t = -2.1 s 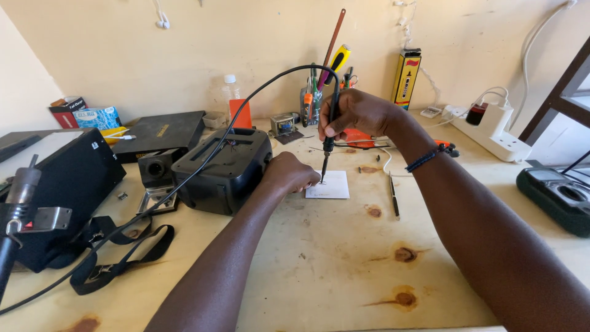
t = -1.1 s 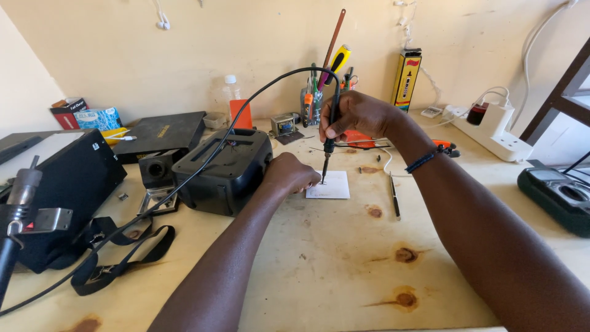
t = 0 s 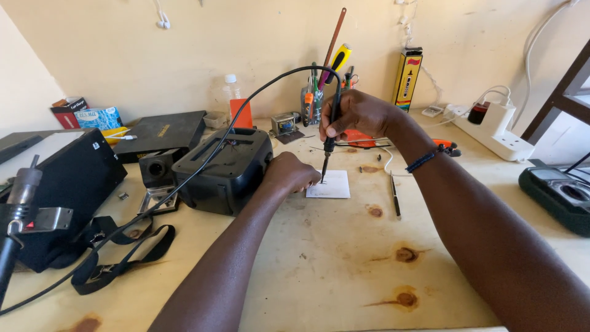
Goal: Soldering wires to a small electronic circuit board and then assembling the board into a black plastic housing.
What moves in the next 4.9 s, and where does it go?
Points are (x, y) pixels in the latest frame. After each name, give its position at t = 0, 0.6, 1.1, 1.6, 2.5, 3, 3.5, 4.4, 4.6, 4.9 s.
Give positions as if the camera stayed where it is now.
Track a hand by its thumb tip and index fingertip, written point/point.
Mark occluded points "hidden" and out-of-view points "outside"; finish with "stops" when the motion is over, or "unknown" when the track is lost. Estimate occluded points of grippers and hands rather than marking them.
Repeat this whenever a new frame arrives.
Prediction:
black corded soldering iron: (331, 134) (332, 134) (337, 124) (341, 101) (237, 44) (144, 147) (133, 172) stops
left hand: (315, 183)/(309, 186) (313, 183)/(309, 187) (312, 183)/(309, 187) (312, 181)/(307, 189) (320, 152)/(311, 164) (325, 162)/(320, 170) (326, 163)/(320, 172) (323, 166)/(318, 176) (326, 165)/(309, 183) (311, 162)/(309, 159)
right hand: (325, 139)/(321, 128) (326, 141)/(322, 129) (328, 124)/(325, 113) (332, 99)/(330, 86) (245, 45)/(243, 41) (146, 160)/(150, 157) (172, 198)/(174, 201) (167, 270)/(161, 270) outside (192, 181)/(186, 174)

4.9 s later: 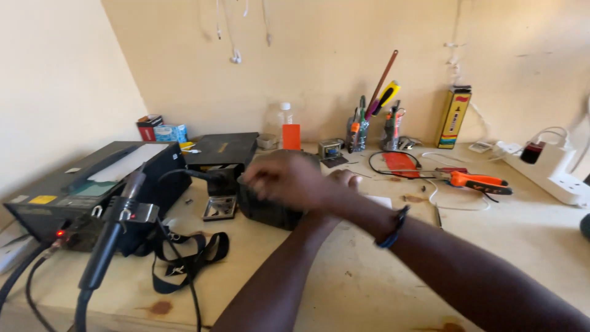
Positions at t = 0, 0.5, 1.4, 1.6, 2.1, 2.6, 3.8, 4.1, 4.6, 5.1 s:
small white square circuit board with wires: (378, 203) (378, 203) (369, 211) (366, 210) (356, 182) (352, 210) (349, 213) (349, 215) (347, 214) (353, 217)
left hand: (352, 183)/(349, 180) (336, 169)/(343, 161) (345, 185)/(340, 177) (340, 190)/(340, 181) (353, 175)/(346, 171) (359, 182)/(356, 175) (352, 176)/(353, 177) (352, 179)/(353, 177) (350, 177)/(353, 174) (360, 181)/(364, 178)
right hand: (252, 189)/(248, 182) (364, 217)/(353, 196) (341, 213)/(365, 190) (340, 205)/(365, 186) (354, 178)/(358, 166) (348, 192)/(346, 180) (356, 173)/(353, 169) (354, 174)/(351, 173) (351, 174)/(351, 172) (373, 172)/(369, 172)

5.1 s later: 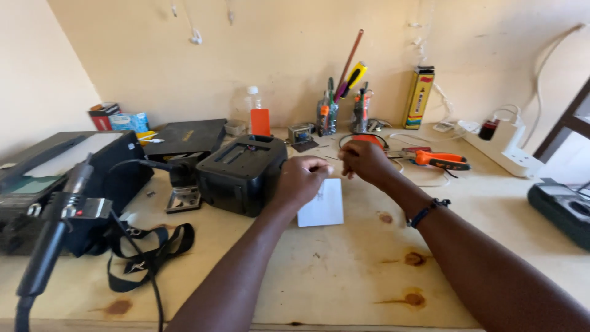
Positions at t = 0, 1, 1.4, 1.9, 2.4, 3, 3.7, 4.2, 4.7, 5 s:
left hand: (328, 166)/(333, 163) (324, 177)/(321, 176) (331, 165)/(324, 160) (322, 166)/(321, 162) (317, 169)/(323, 163) (330, 172)/(330, 166) (320, 166)/(323, 162) (317, 166)/(326, 161) (324, 168)/(330, 161) (323, 160)/(326, 153)
right hand: (342, 156)/(339, 157) (305, 169)/(303, 161) (319, 158)/(315, 154) (323, 160)/(319, 157) (320, 159)/(322, 159) (343, 162)/(342, 167) (323, 161)/(321, 162) (319, 157)/(320, 157) (351, 151)/(352, 151) (341, 160)/(334, 157)

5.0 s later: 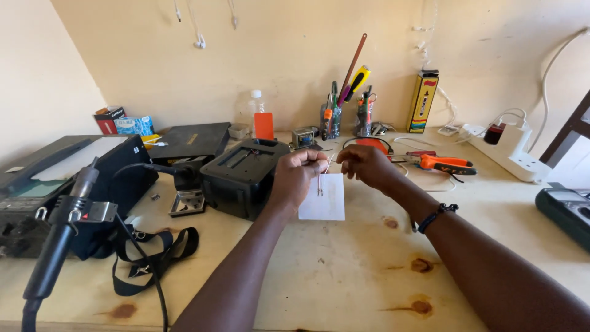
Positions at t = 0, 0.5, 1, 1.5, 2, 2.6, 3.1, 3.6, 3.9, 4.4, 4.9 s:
small white square circuit board with wires: (322, 196) (321, 193) (294, 164) (238, 155) (282, 170) (284, 188) (286, 185) (280, 160) (287, 160) (299, 133) (300, 121)
black plastic housing with handle: (243, 177) (243, 177) (243, 177) (242, 188) (302, 203) (302, 203) (302, 203) (302, 203) (302, 203) (305, 200) (308, 196)
left hand: (328, 165)/(330, 158) (324, 159)/(328, 154) (283, 125)/(285, 123) (225, 123)/(227, 121) (273, 135)/(272, 131) (288, 154)/(292, 149) (287, 147)/(291, 144) (266, 124)/(270, 123) (273, 123)/(274, 122) (276, 148)/(251, 165) (298, 151)/(282, 156)
right hand: (345, 165)/(338, 161) (332, 155)/(331, 151) (318, 156)/(314, 152) (252, 201)/(261, 162) (324, 149)/(319, 143) (310, 163)/(303, 155) (314, 164)/(310, 154) (309, 161)/(294, 137) (294, 163)/(286, 140) (311, 132)/(314, 118) (312, 122)/(321, 111)

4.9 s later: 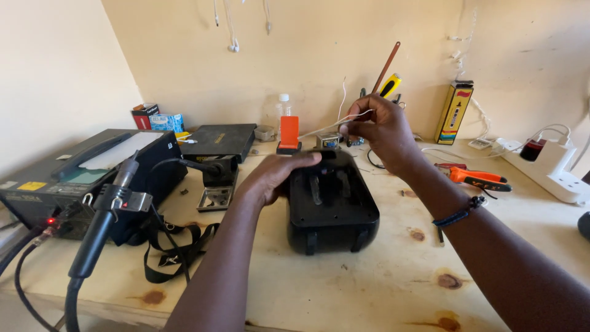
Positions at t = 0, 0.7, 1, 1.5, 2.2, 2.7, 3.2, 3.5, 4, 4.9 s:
small white square circuit board with wires: (327, 127) (326, 188) (318, 208) (318, 207) (317, 207) (316, 207) stops
black plastic housing with handle: (332, 202) (304, 162) stops
left hand: (324, 157)/(307, 160) (307, 140)/(279, 107) (299, 140)/(278, 110) (287, 134)/(291, 132) (312, 180)/(312, 167) (314, 178)/(317, 171) (318, 183)/(313, 179) (318, 185)/(315, 180) (317, 180)/(316, 176) (316, 181)/(315, 172)
right hand: (339, 128)/(349, 118) (333, 184)/(336, 179) (326, 208)/(327, 204) (324, 205)/(327, 199) (319, 207)/(325, 202) (319, 207)/(322, 200) (317, 206)/(319, 198) (316, 207)/(317, 197) (321, 169)/(322, 168) (315, 169)/(315, 169)

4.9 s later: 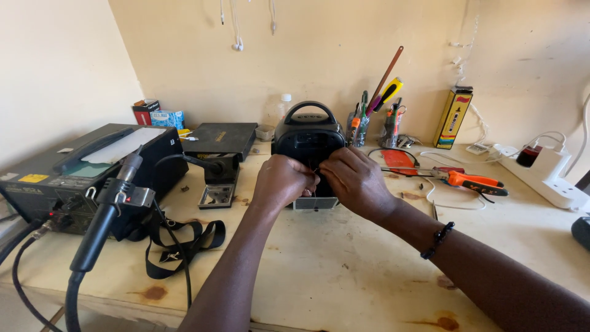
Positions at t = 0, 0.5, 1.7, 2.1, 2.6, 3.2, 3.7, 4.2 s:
small white square circuit board with wires: (314, 203) (315, 202) (314, 204) (314, 205) (313, 207) (315, 216) (315, 221) (314, 225)
left hand: (319, 179)/(318, 170) (315, 181)/(316, 171) (315, 182)/(318, 176) (313, 183)/(318, 177) (313, 183)/(314, 178) (316, 199)/(319, 193) (318, 206)/(319, 200) (318, 214)/(320, 211)
right hand: (319, 166)/(319, 166) (321, 165)/(321, 165) (320, 165)/(317, 161) (319, 165)/(317, 160) (318, 165)/(312, 162) (323, 171)/(315, 175) (326, 172)/(317, 178) (328, 177)/(314, 183)

